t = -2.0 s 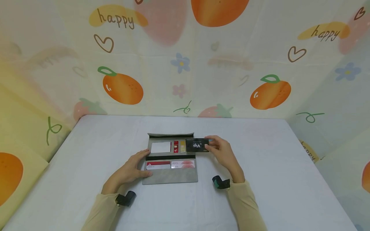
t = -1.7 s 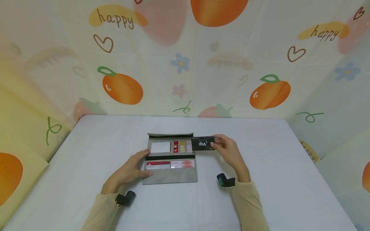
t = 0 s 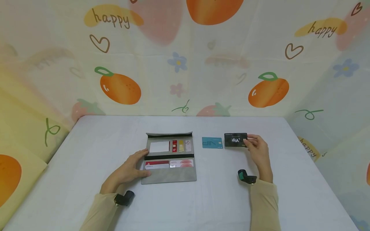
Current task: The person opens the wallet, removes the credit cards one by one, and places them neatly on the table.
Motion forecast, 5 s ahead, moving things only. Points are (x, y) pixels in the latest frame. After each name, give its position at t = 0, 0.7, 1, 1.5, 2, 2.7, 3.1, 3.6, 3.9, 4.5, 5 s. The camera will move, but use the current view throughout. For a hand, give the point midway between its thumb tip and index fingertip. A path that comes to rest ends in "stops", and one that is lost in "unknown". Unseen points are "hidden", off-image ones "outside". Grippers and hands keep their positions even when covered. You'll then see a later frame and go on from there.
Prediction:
right hand: (242, 137) (243, 140) (241, 141) (240, 144) (239, 144) (239, 141) (233, 139) (220, 140) (215, 142) (208, 144) (204, 145)

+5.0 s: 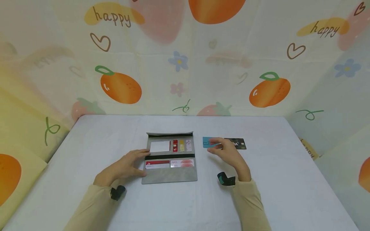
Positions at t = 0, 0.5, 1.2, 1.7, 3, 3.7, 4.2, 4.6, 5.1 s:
right hand: (205, 145) (194, 151) (187, 159) stops

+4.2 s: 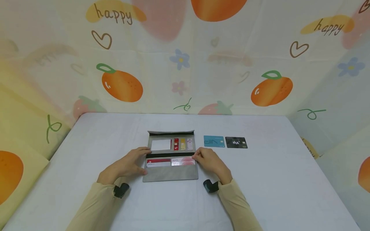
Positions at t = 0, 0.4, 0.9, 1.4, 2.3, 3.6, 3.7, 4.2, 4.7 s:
pink card with red circle: (183, 160) (183, 160) (183, 161) (183, 160) (183, 160) (183, 159) (183, 159) (184, 154) (185, 152)
right hand: (191, 157) (190, 158) (190, 158) (189, 157) (186, 158) (186, 155) (187, 155) (188, 151) (189, 149)

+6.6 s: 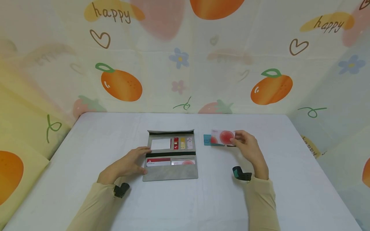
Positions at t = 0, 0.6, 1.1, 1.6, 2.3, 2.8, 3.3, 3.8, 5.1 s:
pink card with red circle: (223, 137) (228, 138) (228, 138) (233, 136) (238, 137) (245, 136) (253, 137) (258, 138) (258, 141)
right hand: (228, 137) (234, 136) (234, 136) (239, 133) (244, 133) (251, 132) (257, 133) (262, 133) (265, 138)

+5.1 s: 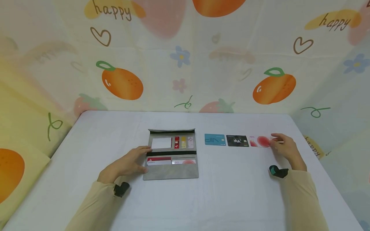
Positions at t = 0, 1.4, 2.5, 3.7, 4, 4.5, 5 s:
right hand: (267, 138) (239, 139) (213, 148) (191, 160) (188, 162) (186, 164) (186, 164)

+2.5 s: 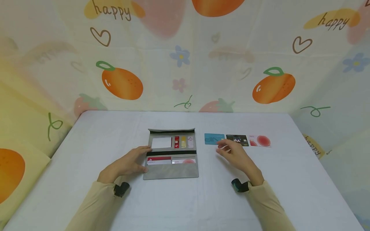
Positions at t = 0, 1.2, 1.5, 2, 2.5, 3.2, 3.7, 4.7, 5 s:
right hand: (213, 147) (191, 159) (188, 162) (186, 164) (186, 164) (186, 164) (186, 163) (185, 157) (185, 154)

